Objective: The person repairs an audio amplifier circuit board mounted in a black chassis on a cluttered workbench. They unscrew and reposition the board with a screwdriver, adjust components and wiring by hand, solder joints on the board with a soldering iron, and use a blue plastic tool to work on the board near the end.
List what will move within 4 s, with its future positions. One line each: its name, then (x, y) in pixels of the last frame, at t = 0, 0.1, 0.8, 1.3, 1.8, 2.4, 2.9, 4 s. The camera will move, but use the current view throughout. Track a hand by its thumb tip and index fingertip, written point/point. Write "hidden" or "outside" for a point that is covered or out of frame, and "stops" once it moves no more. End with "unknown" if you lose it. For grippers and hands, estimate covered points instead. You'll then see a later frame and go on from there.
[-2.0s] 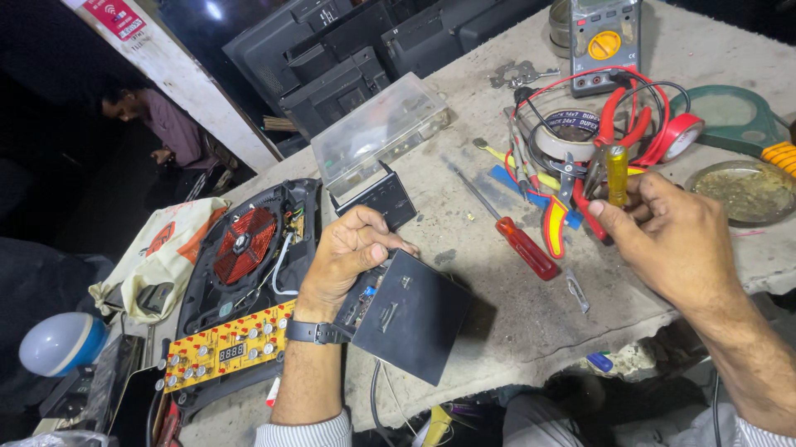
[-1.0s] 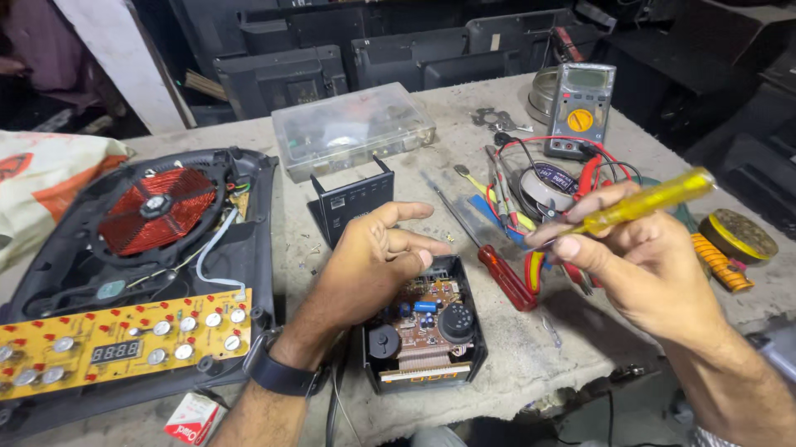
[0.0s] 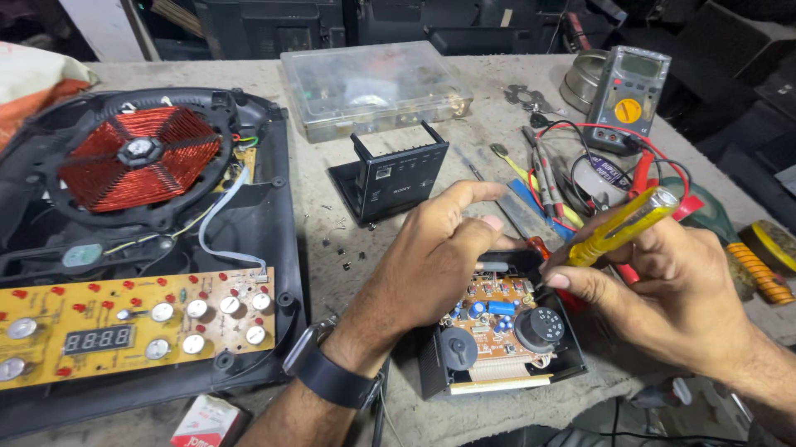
black chassis with circuit board: (500, 325) (496, 325) (484, 324) (520, 342) (508, 342) (499, 360) (501, 381) (513, 377)
yellow-handled screwdriver: (601, 241) (600, 246) (595, 242) (630, 251) stops
left hand: (487, 218)/(503, 193) (491, 203)/(500, 190) (580, 408)/(394, 364) (512, 404)/(428, 410) (455, 413)/(408, 290) (470, 415)/(407, 307) (431, 418)/(390, 317) (481, 433)/(465, 396)
right hand: (565, 278)/(582, 245) (558, 286)/(574, 247) (596, 271)/(620, 249) (621, 310)/(617, 284) (557, 269)/(555, 227) (538, 305)/(532, 258) (547, 336)/(549, 286) (507, 317)/(515, 309)

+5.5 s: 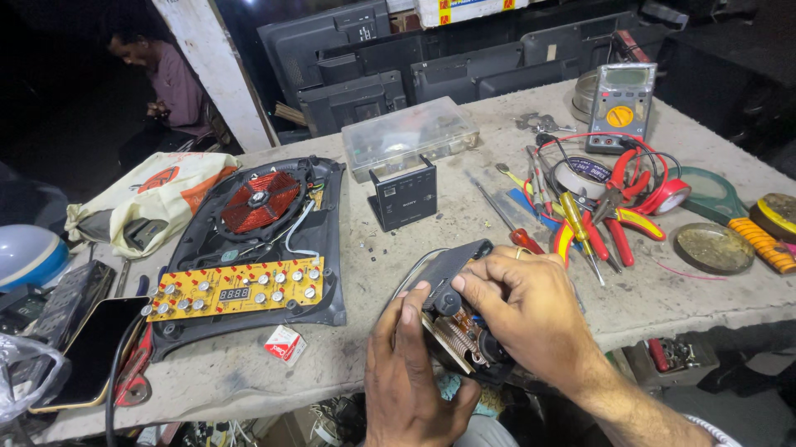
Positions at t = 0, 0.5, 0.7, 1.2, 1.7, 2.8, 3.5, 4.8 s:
left hand: (469, 374)/(408, 308) (471, 378)/(403, 302) (471, 378)/(401, 300) (475, 378)/(412, 306) (476, 374)/(407, 306) (484, 370)/(408, 311) (475, 370)/(396, 305) (487, 365)/(405, 307)
right hand: (460, 280)/(467, 281) (466, 284)/(472, 279) (479, 270)/(482, 264) (468, 287)/(466, 277) (459, 284)/(459, 273) (464, 292)/(479, 284) (478, 289)/(488, 280) (456, 284)/(460, 270)

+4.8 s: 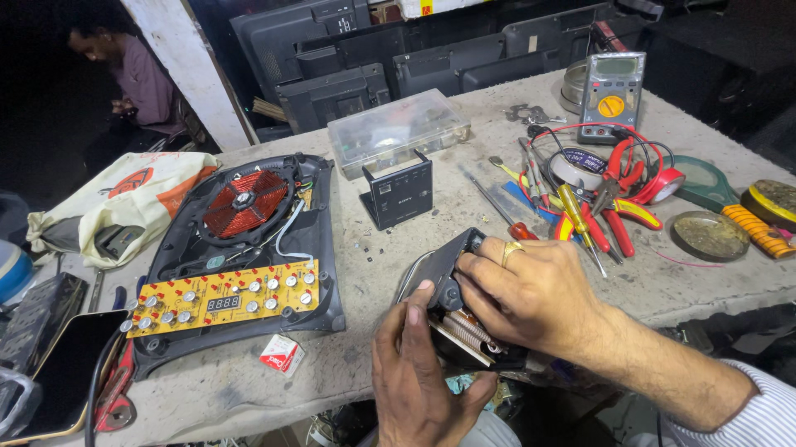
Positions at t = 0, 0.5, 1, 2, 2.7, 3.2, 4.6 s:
black chassis with circuit board: (463, 304) (463, 304) (466, 302) (469, 309) (445, 301) stops
left hand: (495, 363)/(412, 310) (490, 363)/(413, 311) (483, 371)/(408, 302) (456, 388)/(426, 275) (441, 373)/(417, 264) (444, 373)/(418, 264) (393, 305)/(421, 259)
right hand: (461, 282)/(465, 268) (464, 279)/(467, 265) (483, 277)/(464, 257) (492, 255)/(490, 222) (477, 280)/(451, 243) (477, 281)/(421, 260) (495, 268)/(432, 252)

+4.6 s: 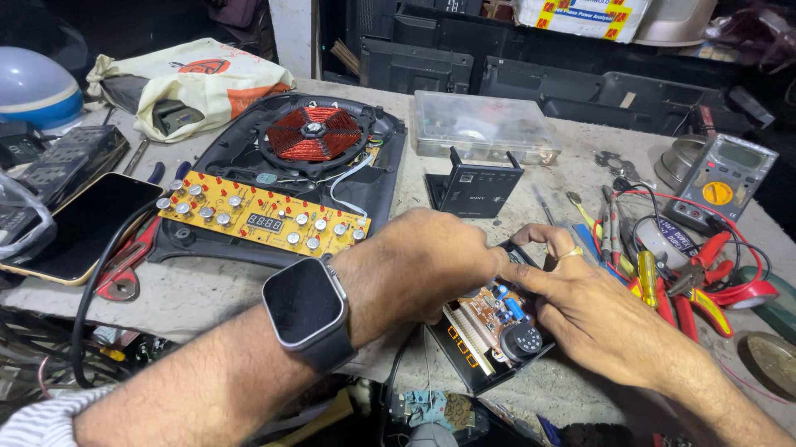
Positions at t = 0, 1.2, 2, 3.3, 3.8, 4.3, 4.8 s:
black chassis with circuit board: (493, 320) (512, 327) (511, 332) (503, 347) (507, 337) stops
left hand: (433, 300)/(482, 266) (428, 316)/(470, 284) (439, 315)/(480, 293) (443, 317)/(447, 306) (440, 311)/(461, 295) (446, 299)/(474, 283) (460, 298)/(464, 282)
right hand: (553, 308)/(493, 264) (570, 299)/(559, 255) (552, 310)/(494, 288) (478, 294)/(493, 294) (498, 299)/(481, 286) (512, 301)/(492, 292) (515, 299)/(490, 291)

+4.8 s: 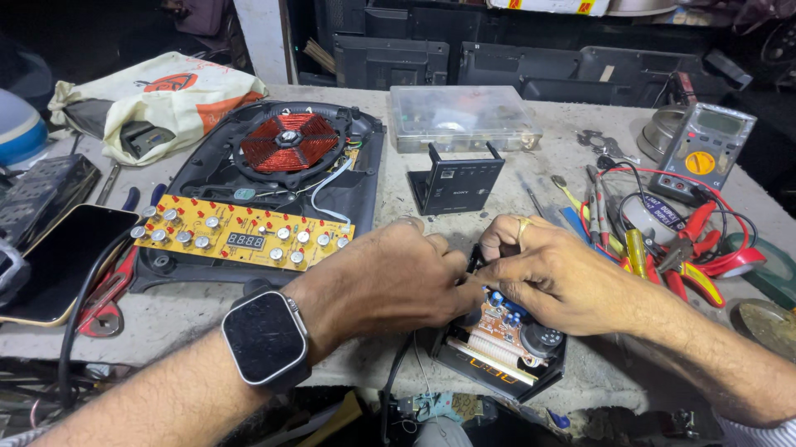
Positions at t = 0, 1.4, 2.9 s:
left hand: (449, 295)/(453, 279) (421, 310)/(451, 285) (432, 312)/(456, 287)
right hand: (505, 291)/(479, 284) (514, 286)/(490, 277) (693, 318)/(676, 295)

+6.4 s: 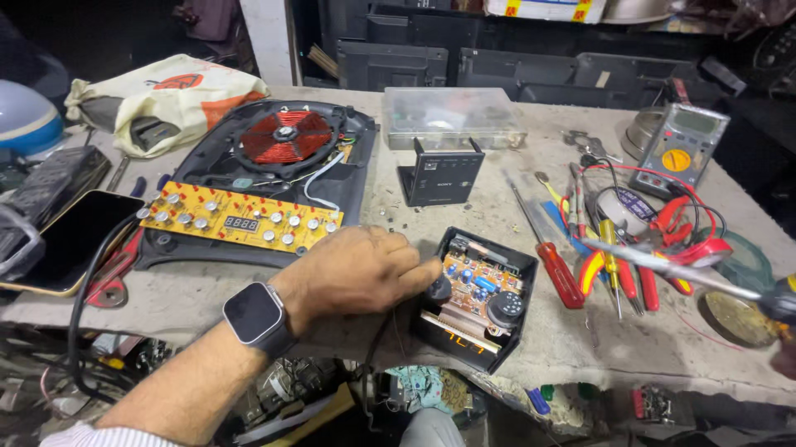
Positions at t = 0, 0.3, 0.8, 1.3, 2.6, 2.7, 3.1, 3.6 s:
black chassis with circuit board: (475, 298) (474, 297) (478, 300) (480, 300) (464, 299) (465, 298) (456, 296) (456, 296)
light blue soldering iron: (746, 293) (634, 306) (592, 298) (590, 296) (719, 290) (767, 314) outside (776, 308)
left hand: (404, 284)/(434, 267) (407, 276)/(431, 263) (411, 277)/(439, 261) (414, 276)/(438, 263) (436, 274)/(436, 258) (440, 270)/(446, 245) (629, 377)/(646, 324) (605, 297)/(590, 249)
right hand: (743, 322)/(743, 312) (607, 316)/(632, 294) (555, 295)/(580, 277) (549, 295)/(578, 276) (743, 294)/(721, 298) (785, 331)/(764, 325) outside (758, 312)/(783, 300)

